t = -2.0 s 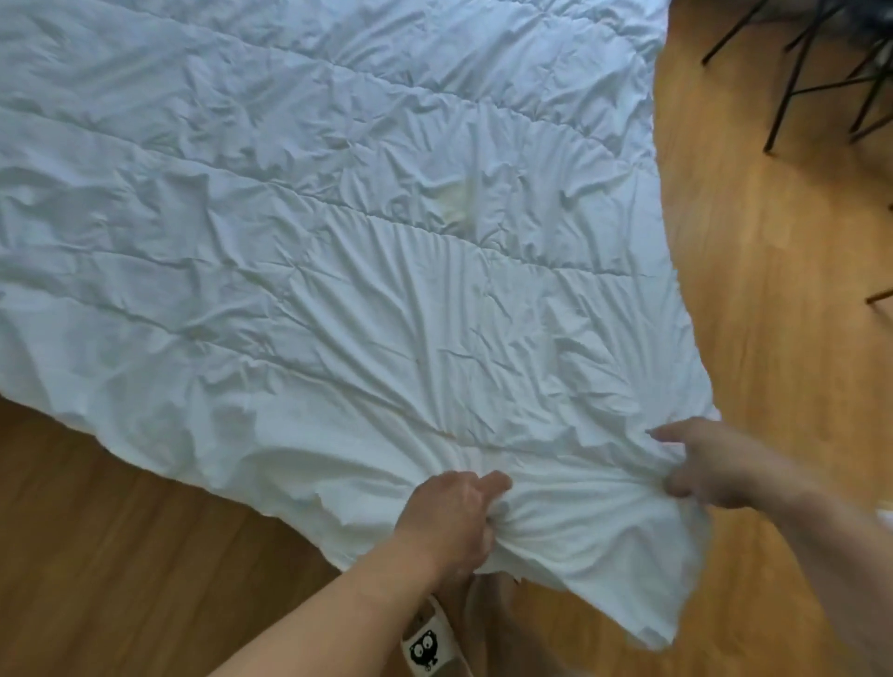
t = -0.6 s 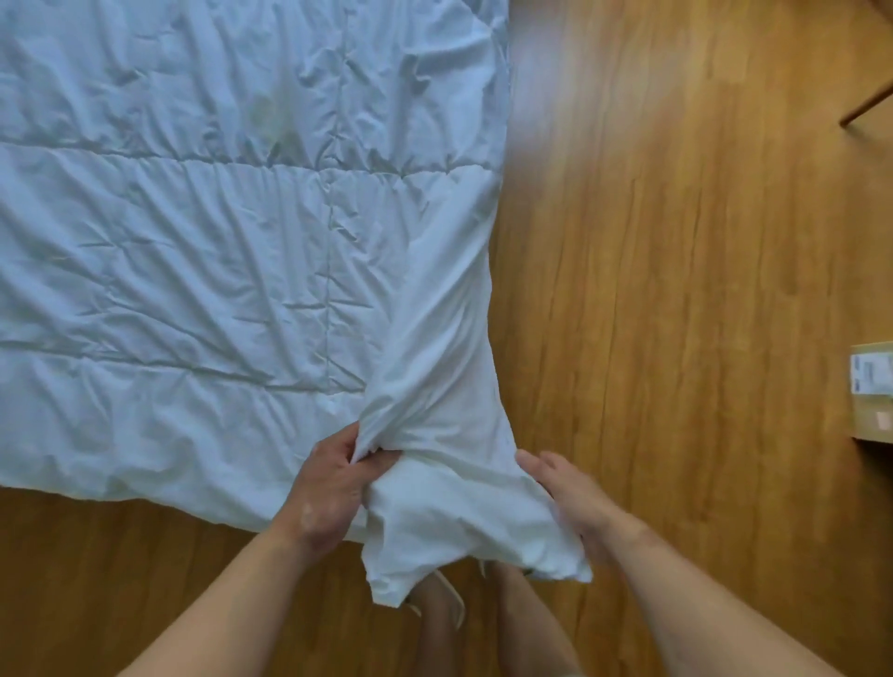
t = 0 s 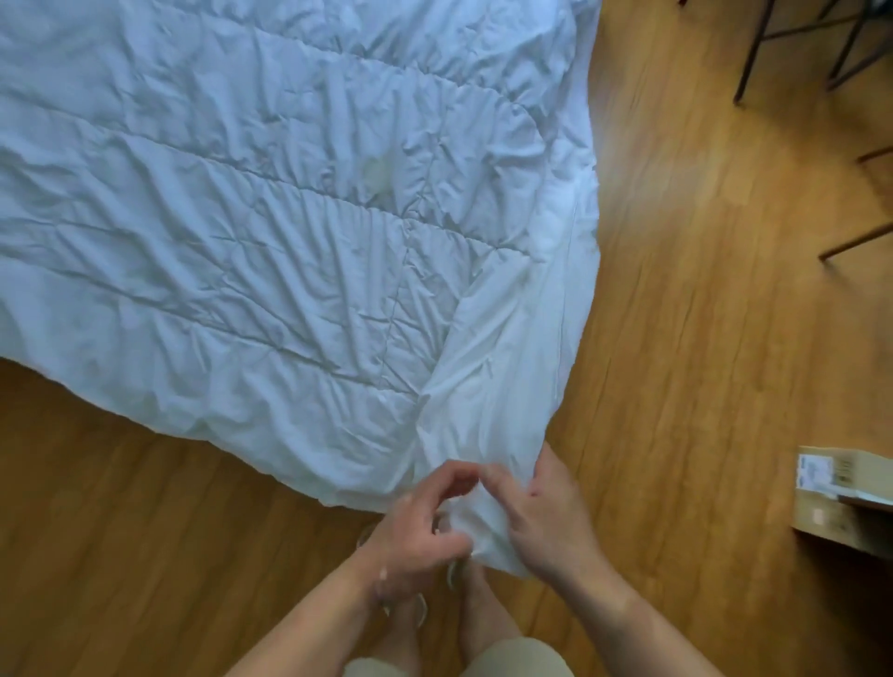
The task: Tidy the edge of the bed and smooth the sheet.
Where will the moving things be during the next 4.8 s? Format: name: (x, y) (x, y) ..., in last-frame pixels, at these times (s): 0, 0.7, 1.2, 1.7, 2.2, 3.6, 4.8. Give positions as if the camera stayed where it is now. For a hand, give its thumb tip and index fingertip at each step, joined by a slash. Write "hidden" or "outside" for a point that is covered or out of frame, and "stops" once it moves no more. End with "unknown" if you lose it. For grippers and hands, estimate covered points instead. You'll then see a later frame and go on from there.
white quilt: (307, 223) (70, 29) outside outside outside (36, 148) (61, 149)
left hand: (469, 545)/(488, 479) outside outside outside outside outside outside
right hand: (479, 462)/(483, 441) outside outside outside outside outside outside

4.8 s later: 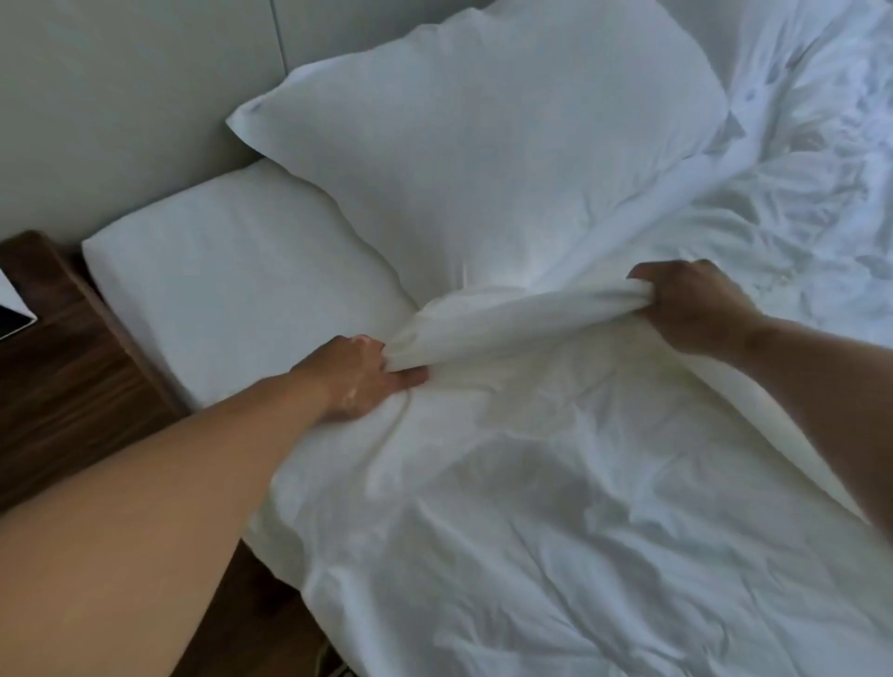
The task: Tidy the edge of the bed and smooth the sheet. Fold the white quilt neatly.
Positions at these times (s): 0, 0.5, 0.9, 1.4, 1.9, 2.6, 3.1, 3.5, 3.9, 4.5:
white quilt: (614, 489) (533, 508) (610, 471) (610, 471) (767, 476) (716, 555) (735, 302) stops
left hand: (428, 367)/(376, 379) (358, 398)/(308, 410) (385, 420)/(371, 362) outside outside outside outside outside unknown
right hand: (638, 310)/(633, 304) (513, 322)/(525, 312) (529, 489)/(552, 421) outside outside outside outside unknown

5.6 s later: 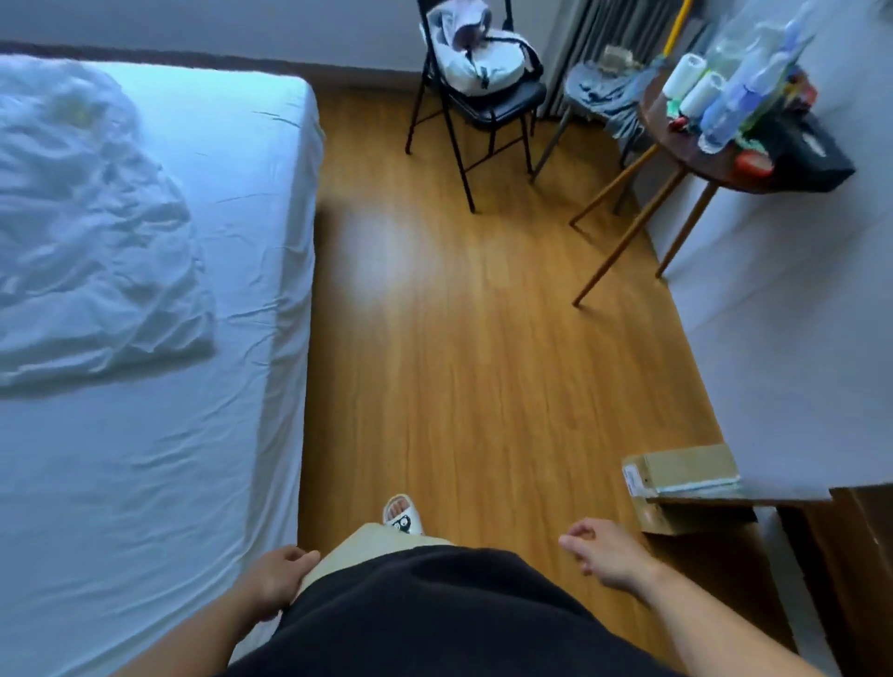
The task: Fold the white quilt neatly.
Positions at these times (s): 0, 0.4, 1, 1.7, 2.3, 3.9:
left hand: (319, 552)/(315, 570) (294, 380)/(292, 391) (315, 246)/(325, 246) (259, 31)/(262, 42) outside (101, 46)/(112, 54)
right hand: (561, 542)/(568, 541) (490, 336)/(500, 340) (443, 136)/(448, 143) outside/(379, 12) outside outside

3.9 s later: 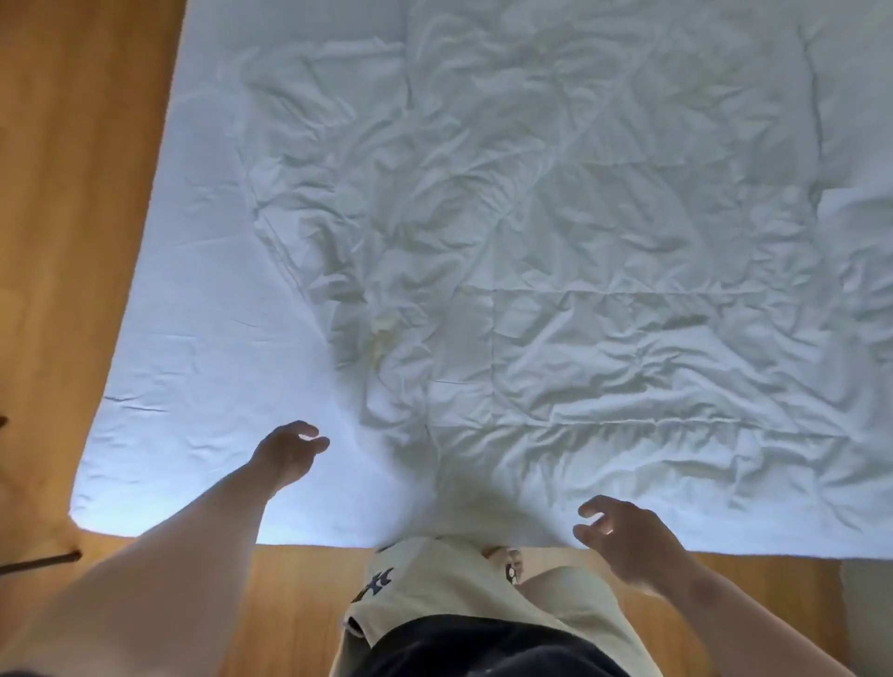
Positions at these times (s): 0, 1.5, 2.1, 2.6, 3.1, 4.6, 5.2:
white quilt: (558, 223) (603, 204) (758, 236) (748, 232) outside outside (791, 345)
left hand: (326, 443)/(318, 442) (478, 268)/(477, 281) (756, 411)/(740, 391) (722, 363)/(667, 354) outside (891, 436)/outside (708, 487)/(684, 431)
right hand: (576, 530)/(578, 517) (643, 340)/(639, 310) (725, 353)/(733, 307) (817, 387)/(814, 361) (881, 459)/outside outside (871, 489)/(877, 492)

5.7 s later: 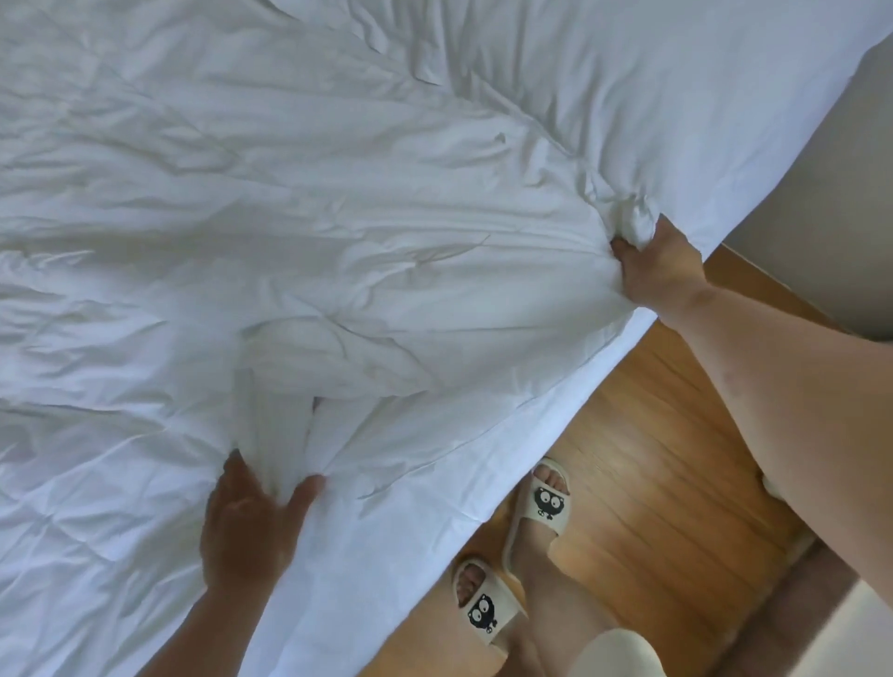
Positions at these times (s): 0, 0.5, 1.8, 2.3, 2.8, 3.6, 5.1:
white quilt: (251, 279) (246, 368) (340, 309) (358, 295) (320, 202) (138, 103) (92, 210)
left hand: (320, 467)/(233, 456) outside/(246, 622) (409, 559)/(397, 563) (418, 200)/(435, 124) (452, 157)/(420, 136) (281, 129)/(273, 68) (288, 187)/(272, 185)
right hand: (618, 235)/(631, 228) (638, 251)/(644, 240) (669, 344)/(670, 341) (492, 224)/(532, 199) (518, 195)/(561, 203) (295, 58)/(323, 105) (330, 69)/(351, 84)

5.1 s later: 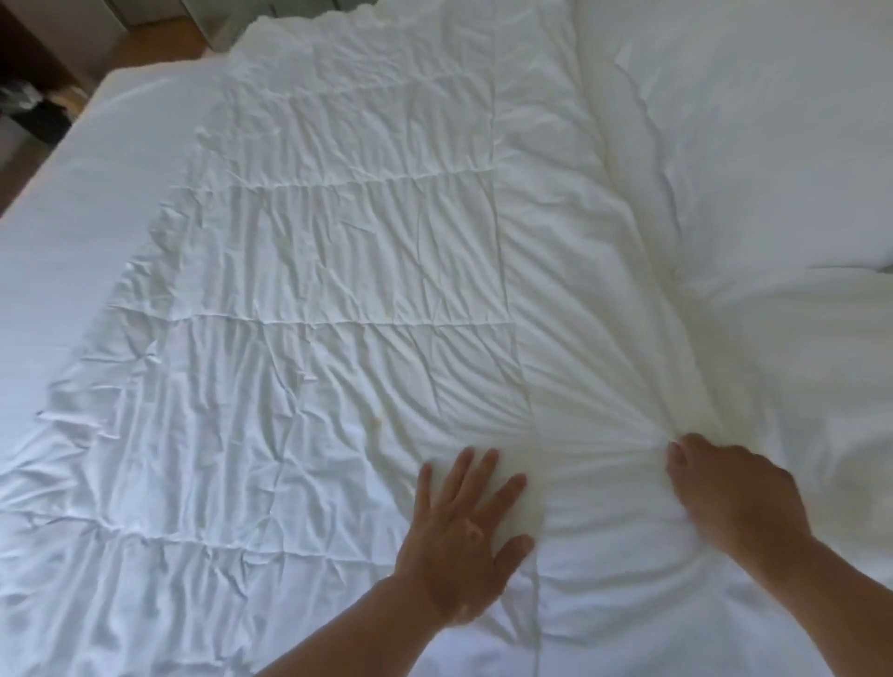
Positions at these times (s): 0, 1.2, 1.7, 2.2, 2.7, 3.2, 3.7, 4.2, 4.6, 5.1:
white quilt: (377, 335) (104, 567) (44, 632) (114, 522) (178, 446) (147, 529) (69, 674) outside outside outside
left hand: (523, 534)/(513, 484) outside outside outside (84, 411)/(80, 420) (30, 446)/(31, 463) outside outside unknown
right hand: (679, 447)/(686, 461) (73, 620)/(120, 538) outside (16, 582)/(72, 507) (90, 527)/(130, 468) (65, 575)/(105, 511) outside outside outside outside

